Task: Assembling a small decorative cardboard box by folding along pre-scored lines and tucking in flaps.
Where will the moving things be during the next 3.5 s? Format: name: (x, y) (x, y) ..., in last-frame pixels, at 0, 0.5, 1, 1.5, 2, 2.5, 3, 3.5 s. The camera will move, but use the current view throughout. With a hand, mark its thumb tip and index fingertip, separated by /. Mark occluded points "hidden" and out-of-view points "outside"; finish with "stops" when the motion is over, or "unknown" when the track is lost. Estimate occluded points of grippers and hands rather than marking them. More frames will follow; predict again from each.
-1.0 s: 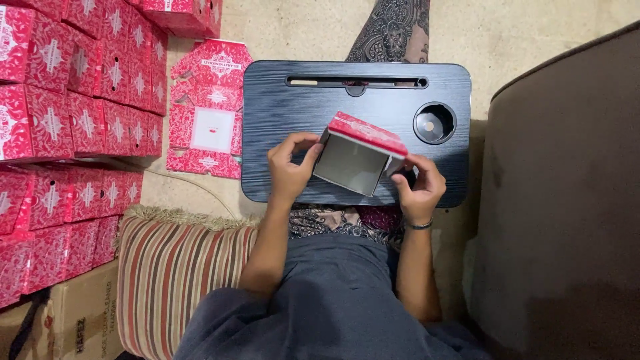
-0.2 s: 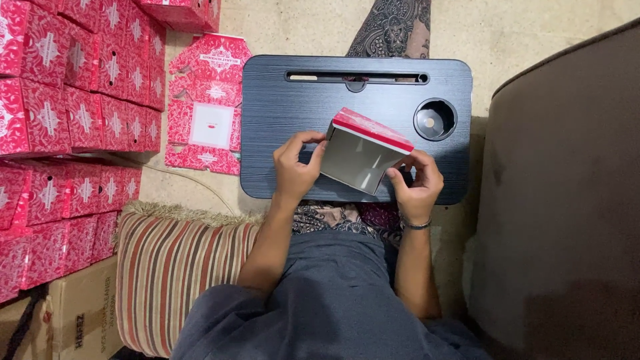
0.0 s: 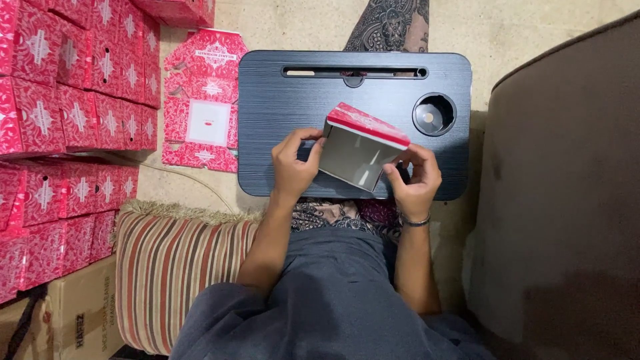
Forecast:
pink patterned cardboard box: (362, 146) (361, 145) (362, 138) (362, 132) (359, 123) (358, 122) (357, 122) (362, 119)
left hand: (322, 137)/(321, 135) (321, 138)/(321, 135) (322, 143)/(317, 131) (325, 148)/(327, 140) (327, 148)/(326, 150) (326, 150)/(326, 151) (326, 150)/(325, 151) (301, 142)/(276, 111)
right hand: (385, 163)/(407, 144) (387, 162)/(407, 144) (389, 161)/(413, 141) (388, 169)/(397, 157) (388, 156)/(389, 154) (387, 153)/(387, 153) (385, 153)/(386, 152) (392, 152)/(455, 139)

